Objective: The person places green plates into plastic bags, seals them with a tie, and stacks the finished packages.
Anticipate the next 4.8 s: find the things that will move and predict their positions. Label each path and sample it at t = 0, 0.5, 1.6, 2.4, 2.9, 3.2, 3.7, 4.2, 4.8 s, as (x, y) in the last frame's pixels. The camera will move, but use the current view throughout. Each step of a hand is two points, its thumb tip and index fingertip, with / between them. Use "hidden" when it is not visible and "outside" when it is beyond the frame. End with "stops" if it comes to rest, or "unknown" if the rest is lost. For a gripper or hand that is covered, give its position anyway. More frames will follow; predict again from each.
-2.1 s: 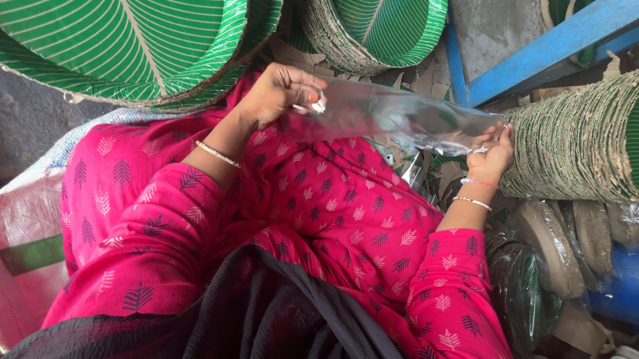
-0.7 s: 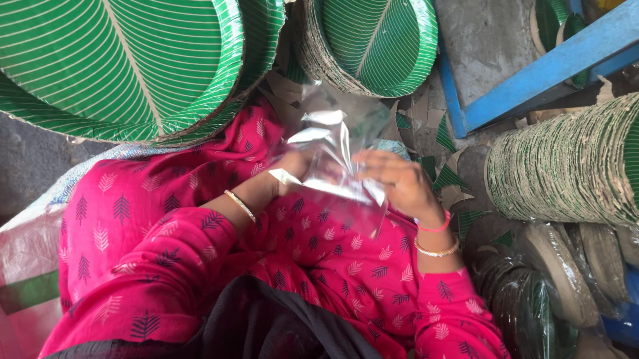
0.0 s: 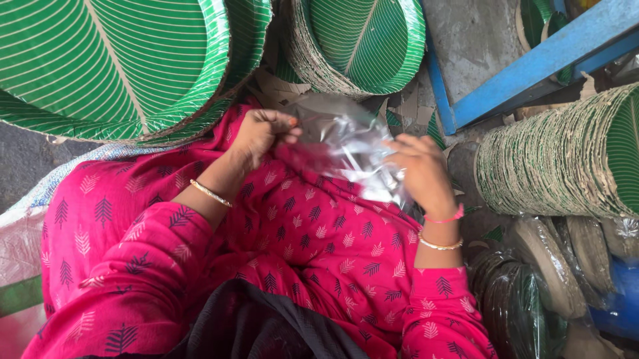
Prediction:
clear plastic bag: (344, 148) (332, 152) (327, 127) (270, 140) (274, 162) (266, 162) (306, 193) (319, 179) (295, 138)
left hand: (289, 123)/(294, 124) (314, 131)/(298, 145) (307, 134)/(306, 134) (341, 171)/(331, 170) (320, 248)/(334, 236) (310, 235)/(316, 223) (312, 130)/(317, 135) (306, 99)/(313, 97) (320, 95)/(310, 99)
right hand: (390, 171)/(381, 168) (396, 164)/(395, 144) (337, 174)/(342, 148) (409, 209)/(420, 172) (318, 239)/(340, 201) (317, 244)/(310, 214) (362, 201)/(351, 193) (403, 180)/(388, 166) (312, 157)/(374, 145)

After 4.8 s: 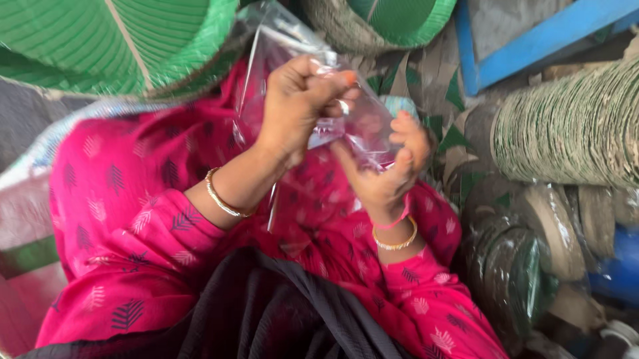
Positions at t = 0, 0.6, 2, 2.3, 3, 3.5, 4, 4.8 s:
clear plastic bag: (315, 125) (386, 135) (431, 123) (417, 114) (354, 97) (300, 94) (311, 95) (318, 103)
left hand: (344, 78)/(333, 82) (339, 96)/(331, 75) (368, 140)/(369, 140) (361, 116)/(361, 126) (361, 113)/(356, 127) (361, 141)/(360, 113) (359, 123)/(356, 131) (371, 135)/(351, 138)
right hand: (330, 144)/(407, 141) (482, 139)/(504, 135) (489, 134)/(529, 111) (426, 180)/(433, 177) (370, 141)/(397, 116) (374, 137)/(380, 134) (352, 151)/(367, 144) (377, 147)/(396, 129)

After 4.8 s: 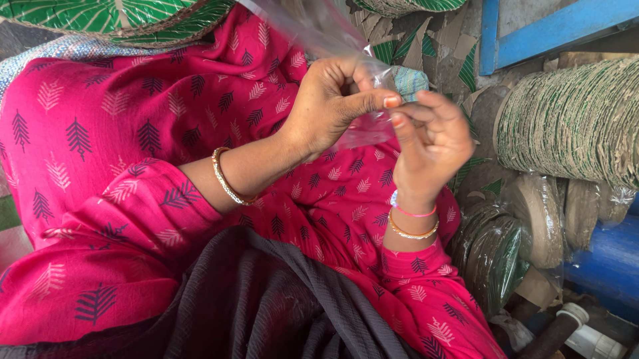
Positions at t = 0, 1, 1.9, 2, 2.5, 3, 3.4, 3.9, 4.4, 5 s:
clear plastic bag: (334, 50) (448, 90) (387, 80) (388, 75) (309, 53) (328, 118) (284, 113) (457, 89) (490, 54) (454, 117)
left hand: (394, 100)/(369, 100) (386, 105)/(381, 58) (347, 33)/(359, 39) (345, 31)/(360, 41) (388, 97)/(379, 109) (353, 223)/(354, 228) (344, 226)/(346, 229) (367, 58)/(362, 73) (357, 48)/(365, 52) (348, 74)/(353, 71)
right hand: (396, 114)/(422, 95) (537, 117)/(562, 103) (521, 109)/(527, 113) (518, 110)/(527, 109) (454, 121)/(455, 108) (365, 158)/(374, 85) (276, 152)/(258, 106) (531, 99)/(537, 86) unknown

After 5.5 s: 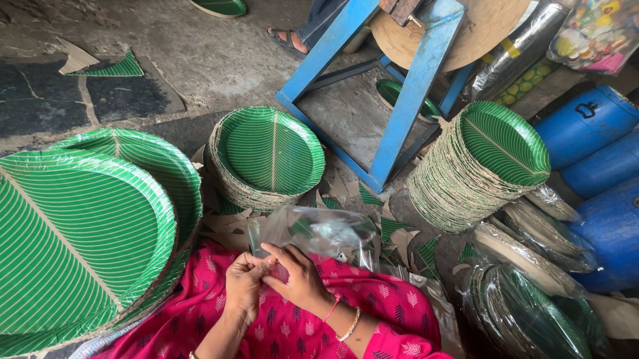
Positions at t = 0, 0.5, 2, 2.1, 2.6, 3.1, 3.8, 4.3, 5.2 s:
clear plastic bag: (319, 237) (307, 238) (287, 237) (298, 238) (306, 233) (329, 221) (343, 228) (335, 239) (319, 243)
left hand: (270, 259)/(262, 265) (268, 260)/(271, 261) (268, 257)/(265, 257) (272, 259)/(270, 254) (273, 257)/(273, 252) (283, 262)/(287, 261) (285, 260)/(291, 254) (284, 255)/(283, 253) (277, 246)/(280, 241)
right hand: (266, 277)/(266, 245) (272, 270)/(267, 243) (280, 272)/(283, 262) (281, 268)/(281, 260) (281, 267)/(288, 263) (280, 274)/(295, 267) (286, 261)/(289, 253) (290, 237)/(287, 234) (276, 268)/(273, 236)

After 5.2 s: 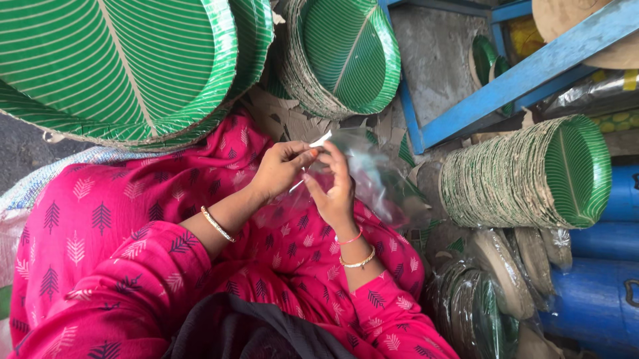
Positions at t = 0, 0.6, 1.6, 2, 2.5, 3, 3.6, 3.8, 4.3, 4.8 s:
clear plastic bag: (359, 179) (353, 177) (333, 172) (323, 167) (324, 165) (326, 163) (351, 156) (345, 156) (321, 167) (337, 159)
left hand: (316, 157)/(320, 153) (312, 175)/(323, 171) (291, 172)/(297, 169) (295, 168)/(291, 166) (297, 159)/(289, 165) (300, 163)/(300, 156) (306, 164)/(312, 139) (309, 167)/(311, 161) (305, 186)/(328, 181) (321, 180)/(328, 164)
right hand: (305, 178)/(323, 146) (336, 171)/(344, 138) (367, 161)/(376, 146) (365, 158)/(372, 144) (356, 155)/(361, 141) (369, 156)/(375, 143) (403, 157)/(422, 136) (392, 158)/(411, 138) (385, 166)/(396, 126) (391, 152)/(414, 133)

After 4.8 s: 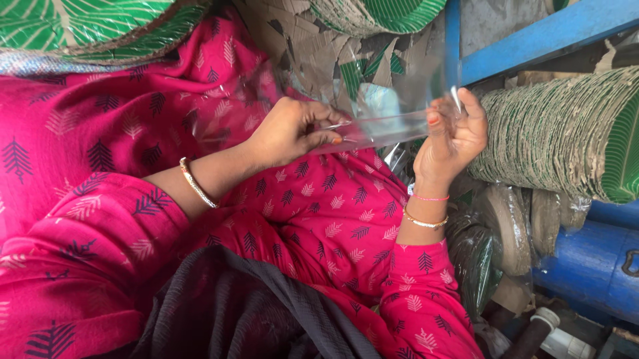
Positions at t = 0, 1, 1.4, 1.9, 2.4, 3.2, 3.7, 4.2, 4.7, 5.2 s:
clear plastic bag: (359, 115) (363, 136) (397, 137) (414, 131) (453, 128) (334, 89) (371, 70) (363, 96) (365, 110) (356, 128)
left hand: (337, 140)/(347, 121) (325, 125)/(322, 120) (291, 124)/(310, 118) (285, 76)/(292, 73) (303, 78)/(307, 77) (281, 38)/(283, 45) (293, 81)/(298, 100) (321, 111)/(319, 117) (279, 83)/(268, 78) (300, 112)/(325, 88)
right hand: (429, 114)/(462, 91) (435, 112)/(462, 103) (494, 112)/(513, 108) (546, 149)/(560, 145) (466, 134)/(500, 143) (357, 148)/(364, 111) (346, 132)/(361, 113) (360, 136)/(378, 113) (454, 131)/(473, 131) (308, 167)/(314, 146)

